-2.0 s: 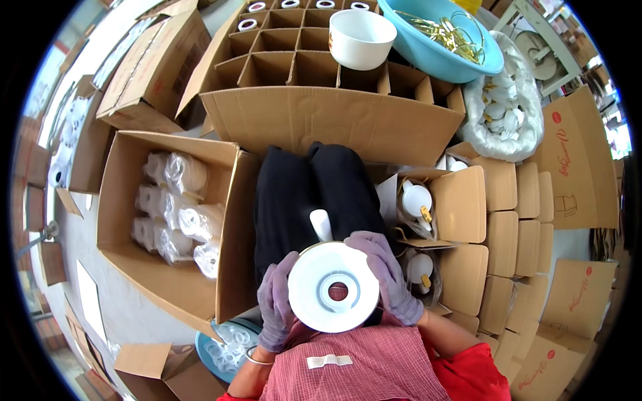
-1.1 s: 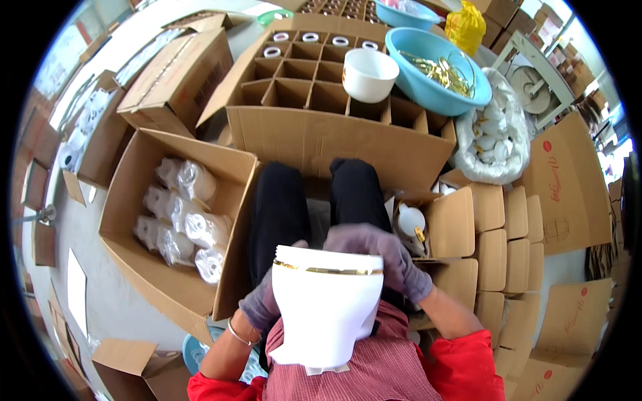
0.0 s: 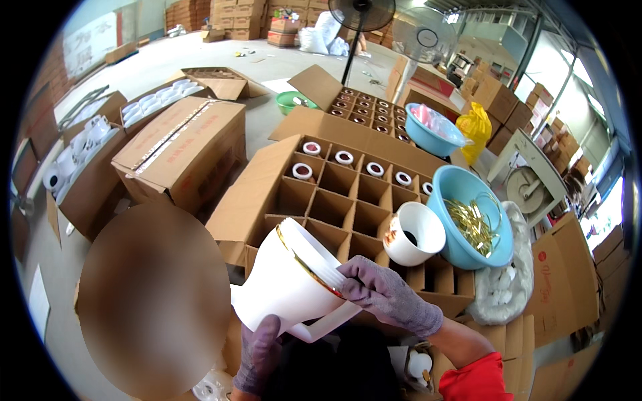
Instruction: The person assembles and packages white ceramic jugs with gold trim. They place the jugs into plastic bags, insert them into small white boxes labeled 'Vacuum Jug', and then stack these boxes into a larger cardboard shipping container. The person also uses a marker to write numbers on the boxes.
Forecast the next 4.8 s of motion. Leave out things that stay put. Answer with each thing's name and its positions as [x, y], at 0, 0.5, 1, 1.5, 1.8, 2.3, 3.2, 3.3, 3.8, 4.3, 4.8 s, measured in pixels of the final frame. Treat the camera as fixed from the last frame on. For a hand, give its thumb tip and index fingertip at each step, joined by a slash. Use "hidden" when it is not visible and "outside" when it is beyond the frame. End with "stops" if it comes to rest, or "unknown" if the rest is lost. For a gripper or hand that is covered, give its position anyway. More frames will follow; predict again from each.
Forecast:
white jug body with handle and gold trim: [288, 281] [248, 275] [247, 286] [323, 393] outside outside [425, 377] [422, 377] [341, 341] [310, 366] outside
silvery glass vacuum liner: [302, 172] [300, 175] [342, 158] outside outside outside [410, 375] [406, 376] [403, 322] [377, 350] hidden
white cup-shaped jug base with printed picture: [413, 234] [413, 234] [413, 234] [413, 234] [413, 234] [413, 234] [413, 234] [413, 234] [411, 236] [418, 324] [399, 390]
left hand: [263, 316]/[270, 296] [224, 301]/[246, 289] [236, 329]/[225, 312] outside/[270, 377] outside/[355, 389] outside outside/[418, 384] outside/[419, 387] [317, 379]/[307, 360] outside/[269, 389] outside
right hand: [341, 290]/[331, 279] [294, 177]/[296, 162] [363, 162]/[369, 137] outside [445, 400]/[417, 395] outside [424, 379]/[430, 360] [450, 358]/[441, 346] [427, 286]/[427, 257] [438, 368]/[454, 345] outside/[444, 394]

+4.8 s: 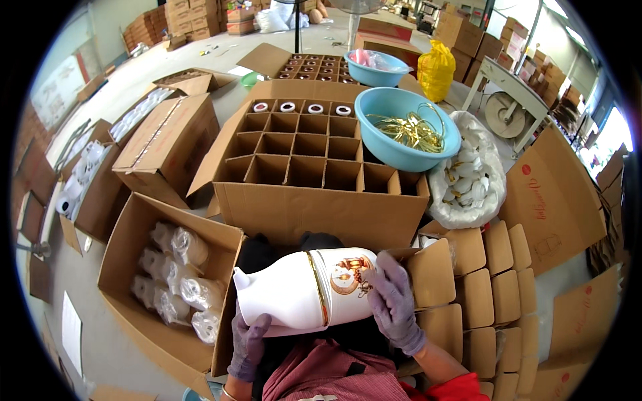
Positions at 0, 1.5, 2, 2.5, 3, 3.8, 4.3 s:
white jug body with handle and gold trim: [283, 293] [324, 281] [266, 268] [251, 272] [255, 292] [322, 278] [334, 292]
white cup-shaped jug base with printed picture: [349, 285] [384, 277] [333, 260] [319, 267] [330, 263] hidden hidden
left hand: [264, 317]/[266, 305] [294, 317]/[288, 291] [237, 280]/[260, 279] [225, 282]/[255, 275] [221, 319]/[209, 299] [304, 281]/[304, 265] [322, 292]/[324, 273]
right hand: [370, 295]/[373, 271] [392, 245]/[366, 243] [384, 251]/[380, 226] [374, 271]/[358, 251] [360, 250]/[346, 255] [433, 201]/[437, 199] [448, 195]/[446, 188]

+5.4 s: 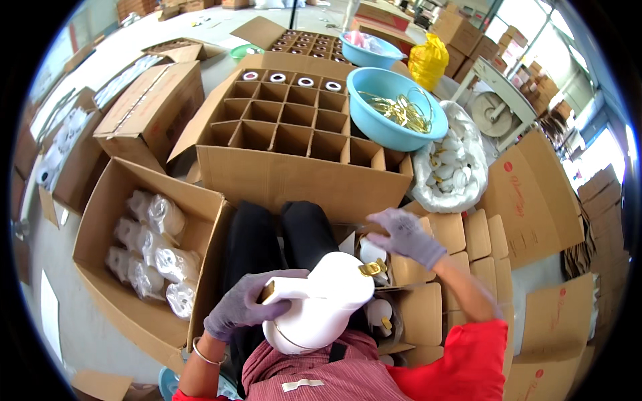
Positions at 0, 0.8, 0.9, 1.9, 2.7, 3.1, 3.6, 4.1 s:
white jug body with handle and gold trim: [314, 313] [332, 290] [315, 297] [299, 318] [299, 318] [299, 318] [302, 327] [288, 264]
white cup-shaped jug base with printed picture: [293, 344] [311, 234] [311, 245] [298, 267] [298, 267] [298, 267] [293, 272] [309, 218]
white jug lid with gold lever: [343, 278] [340, 323] [326, 329] [304, 340] [304, 340] [304, 340] [305, 346] [273, 303]
clear plastic bag: [178, 265] [178, 265] [178, 265] [202, 162] [264, 157] [271, 222] [281, 273] [288, 229]
left hand: [291, 303]/[303, 276] [293, 320]/[310, 311] [284, 327]/[300, 319] [159, 126]/[178, 122] [250, 164]/[248, 157] [240, 210]/[246, 213] [248, 309]/[240, 289] [281, 318]/[256, 288]
right hand: [369, 245]/[370, 220] [333, 241]/[322, 207] [328, 240]/[316, 210] [186, 161]/[190, 173] [254, 169]/[259, 140] [324, 202]/[324, 194] [336, 336]/[333, 330] [295, 306]/[298, 298]

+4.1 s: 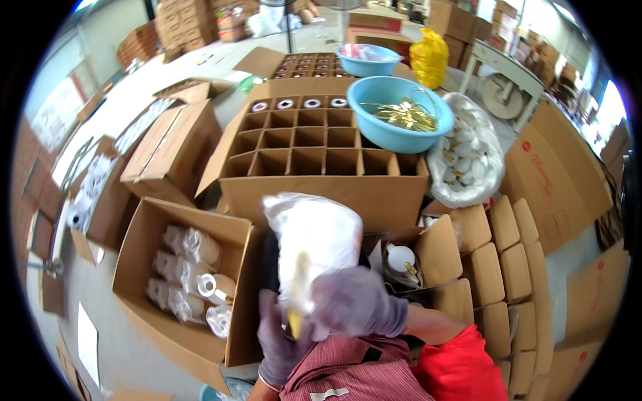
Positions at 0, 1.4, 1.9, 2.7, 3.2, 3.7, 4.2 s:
white jug body with handle and gold trim: [307, 276] [500, 225] hidden hidden hidden hidden hidden
white jug lid with gold lever: [299, 313] [497, 219] hidden hidden hidden hidden hidden
clear plastic bag: [313, 246] [502, 223] hidden hidden hidden hidden hidden
large open carton of wrapped jug bodies: [189, 283] [189, 283] [163, 273] [160, 294] [160, 294] hidden hidden
left hand: [308, 326]/[282, 301] [229, 329]/[219, 312] [185, 333]/[171, 332] [240, 381]/[239, 381] [253, 291]/[256, 291] [309, 254]/[312, 254] [360, 279]/[366, 276]
right hand: [314, 313]/[314, 304] [506, 239]/[509, 230] [517, 232]/[515, 229] [382, 277]/[377, 272] [353, 364]/[351, 366] [328, 384]/[324, 386] outside

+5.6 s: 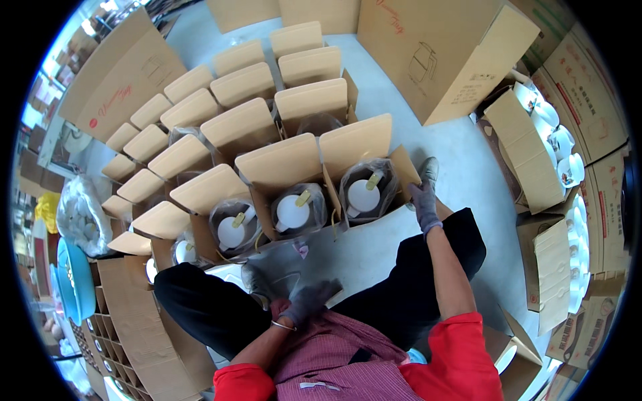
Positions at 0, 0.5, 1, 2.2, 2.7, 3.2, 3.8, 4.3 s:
small white Vacuum Jug box: [367, 190] [387, 209] [349, 245] [344, 248] [345, 249] [364, 261] [377, 261] [377, 261]
small white Vacuum Jug box: [296, 208] [296, 208] [296, 208] [296, 208] [296, 208] [334, 208] [348, 205] [356, 205]
left hand: [325, 300]/[329, 286] [363, 230]/[350, 213] [326, 282]/[316, 264] [344, 284]/[340, 256] [335, 271]/[320, 257] [350, 281]/[344, 277] [330, 199]/[305, 178] [355, 238]/[349, 209]
right hand: [408, 186]/[417, 176] [423, 222]/[430, 228] [390, 257]/[394, 245] [382, 272]/[373, 245] [365, 239]/[384, 212] [371, 211]/[379, 202] [367, 219]/[346, 204] [388, 217]/[388, 196]

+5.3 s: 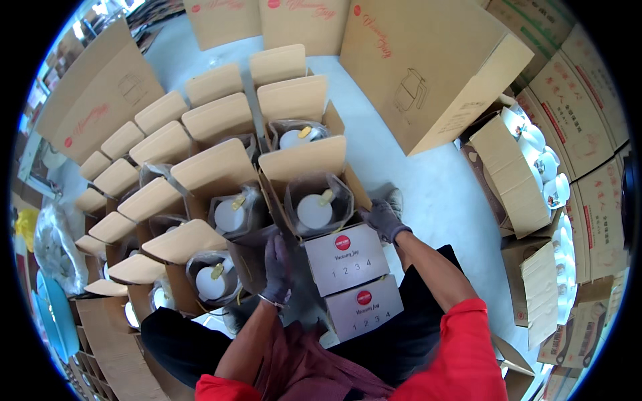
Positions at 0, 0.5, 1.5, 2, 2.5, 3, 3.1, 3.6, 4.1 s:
small white Vacuum Jug box: [317, 200] [339, 201] [346, 201] [337, 202] stops
small white Vacuum Jug box: [299, 127] [299, 127] [299, 127] [299, 127] [314, 139] [330, 141] [328, 141] [337, 139] [323, 131]
left hand: [286, 238]/[287, 231] [311, 170]/[293, 147] [330, 234]/[321, 204] [345, 245]/[325, 213] [296, 203]/[295, 196] [301, 150]/[275, 138] [295, 121]/[272, 106] [307, 182]/[305, 159] [322, 198]/[305, 171]
right hand: [357, 208]/[363, 204] [346, 216]/[332, 200] [380, 212]/[374, 196] [368, 222]/[369, 209] [343, 177]/[342, 170] [322, 175]/[311, 160] [317, 174]/[306, 163] [347, 168]/[346, 152] [330, 144]/[332, 134]

